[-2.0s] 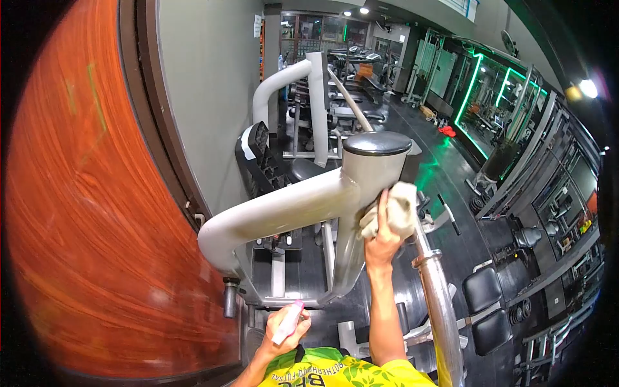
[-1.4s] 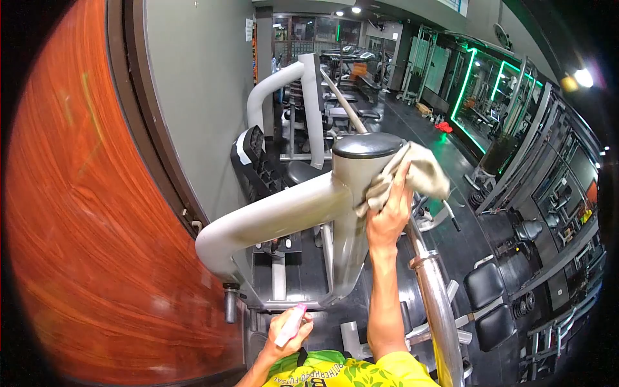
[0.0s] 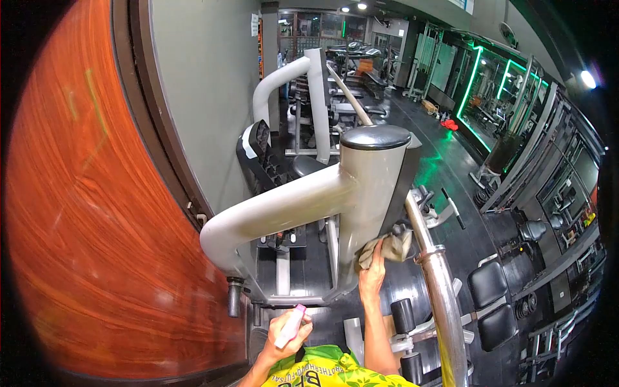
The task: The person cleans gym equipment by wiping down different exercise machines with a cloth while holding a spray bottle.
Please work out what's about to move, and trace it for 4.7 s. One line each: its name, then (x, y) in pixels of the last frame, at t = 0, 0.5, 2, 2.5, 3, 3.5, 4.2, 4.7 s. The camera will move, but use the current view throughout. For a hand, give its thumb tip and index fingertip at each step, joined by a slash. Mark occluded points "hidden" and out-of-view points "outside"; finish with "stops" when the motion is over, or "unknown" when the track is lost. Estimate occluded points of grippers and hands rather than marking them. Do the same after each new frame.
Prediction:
beige cleaning cloth: (386, 248) (372, 260) (366, 234) (399, 220) (345, 270) (374, 213) (395, 204) (388, 182)
spray bottle with pink nozzle: (290, 327) (293, 328) (288, 320) (294, 320) (290, 319) (285, 324) (303, 327) (288, 314)
left hand: (310, 325)/(307, 319) (313, 326)/(311, 321) (308, 318)/(304, 313) (315, 319)/(312, 312) (312, 320)/(309, 313) (308, 324)/(305, 316) (323, 324)/(319, 319) (310, 312)/(307, 306)
right hand: (369, 265)/(381, 240) (374, 272)/(378, 258) (374, 234)/(381, 212) (391, 225)/(418, 214) (343, 274)/(346, 258) (357, 228)/(356, 209) (391, 214)/(406, 199) (375, 196)/(403, 166)

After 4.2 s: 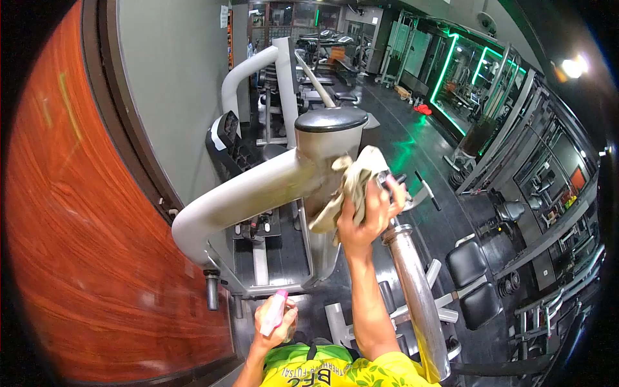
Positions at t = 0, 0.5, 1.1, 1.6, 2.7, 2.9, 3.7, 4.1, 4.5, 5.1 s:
beige cleaning cloth: (354, 185) (347, 164) (350, 157) (332, 234) (323, 191) (318, 220) (312, 232) (323, 262) (361, 156) (344, 236)
spray bottle with pink nozzle: (275, 313) (258, 301) (258, 302) (261, 301) (252, 304) (251, 306) (251, 314) (253, 320) (268, 323) (271, 341)
left hand: (294, 310)/(290, 304) (280, 298)/(276, 292) (278, 299)/(274, 293) (281, 300)/(277, 294) (273, 302)/(269, 297) (271, 303)/(267, 298) (270, 311)/(267, 305) (272, 316)/(268, 312) (289, 319)/(285, 314) (290, 337)/(284, 332)
right hand: (351, 195)/(364, 178) (336, 178)/(361, 146) (340, 172)/(358, 142) (332, 249)/(337, 227) (313, 213)/(313, 190) (312, 239)/(306, 215) (309, 247)/(304, 236) (334, 266)/(341, 248) (343, 177)/(361, 147) (338, 250)/(342, 235)

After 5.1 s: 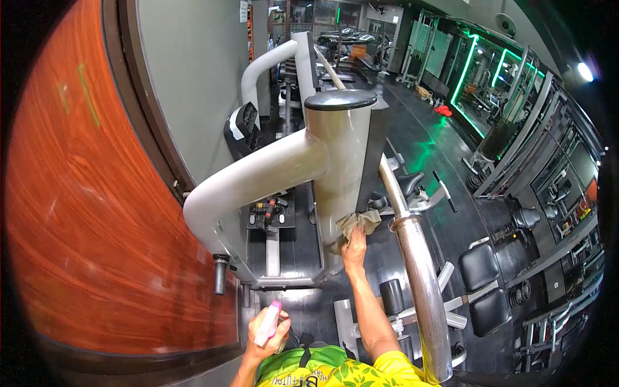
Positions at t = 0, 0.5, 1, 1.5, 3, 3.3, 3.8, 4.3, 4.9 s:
beige cleaning cloth: (355, 226) (359, 230) (356, 228) (354, 215) (339, 242) (342, 196) (334, 261) (339, 206) (343, 224)
spray bottle with pink nozzle: (269, 324) (279, 335) (281, 334) (275, 331) (251, 294) (250, 290) (241, 287) (251, 286) (246, 291)
left hand: (289, 321)/(284, 316) (300, 332)/(297, 326) (301, 331)/(297, 325) (295, 328)/(291, 323) (270, 296)/(268, 289) (269, 292)/(268, 286) (259, 290)/(258, 283) (268, 290)/(268, 285) (262, 296)/(262, 290)
right hand: (348, 240)/(353, 225) (352, 243)/(363, 230) (350, 243)/(353, 225) (337, 228)/(344, 212) (326, 253)/(331, 243) (314, 206)/(318, 190) (324, 278)/(325, 265) (309, 213)/(309, 200) (323, 228)/(330, 217)

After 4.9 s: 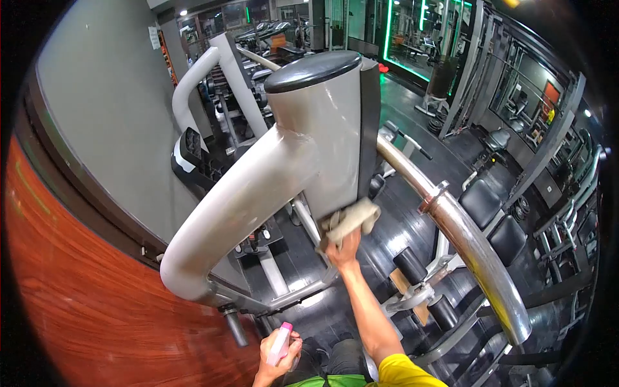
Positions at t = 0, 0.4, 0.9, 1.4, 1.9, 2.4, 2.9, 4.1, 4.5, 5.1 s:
beige cleaning cloth: (348, 223) (343, 235) (351, 244) (341, 201) (336, 119) (346, 135) (303, 82) (324, 260) (409, 289) (461, 276)
spray bottle with pink nozzle: (280, 344) (286, 341) (270, 344) (280, 348) (281, 342) (285, 342) (286, 335) (291, 356) (355, 365) (427, 375)
left hand: (299, 341)/(295, 335) (304, 339)/(301, 334) (288, 341)/(284, 336) (302, 346)/(297, 339) (306, 339)/(301, 331) (313, 336)/(309, 329) (314, 327)/(309, 320) (321, 350)/(314, 342) (382, 356)/(379, 352) (446, 365)/(431, 357)
right hand: (327, 237)/(331, 221) (325, 241)/(329, 232) (359, 227)/(353, 227) (311, 217)/(335, 195) (302, 152)/(317, 102) (312, 159)/(338, 116) (289, 64)/(288, 55) (338, 227)/(324, 220) (438, 267)/(409, 263) (471, 270)/(453, 270)

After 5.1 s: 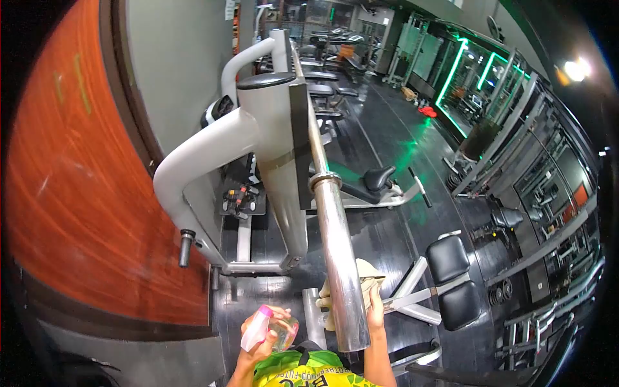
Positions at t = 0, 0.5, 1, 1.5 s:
beige cleaning cloth: (360, 285) (337, 289) (380, 294) (391, 320)
spray bottle with pink nozzle: (264, 329) (270, 354) outside outside
left hand: (285, 333)/(278, 319) (296, 360)/(275, 340) outside/(302, 380) outside
right hand: (371, 285)/(355, 276) (368, 278)/(352, 271) (405, 293)/(388, 277) (422, 317)/(407, 300)

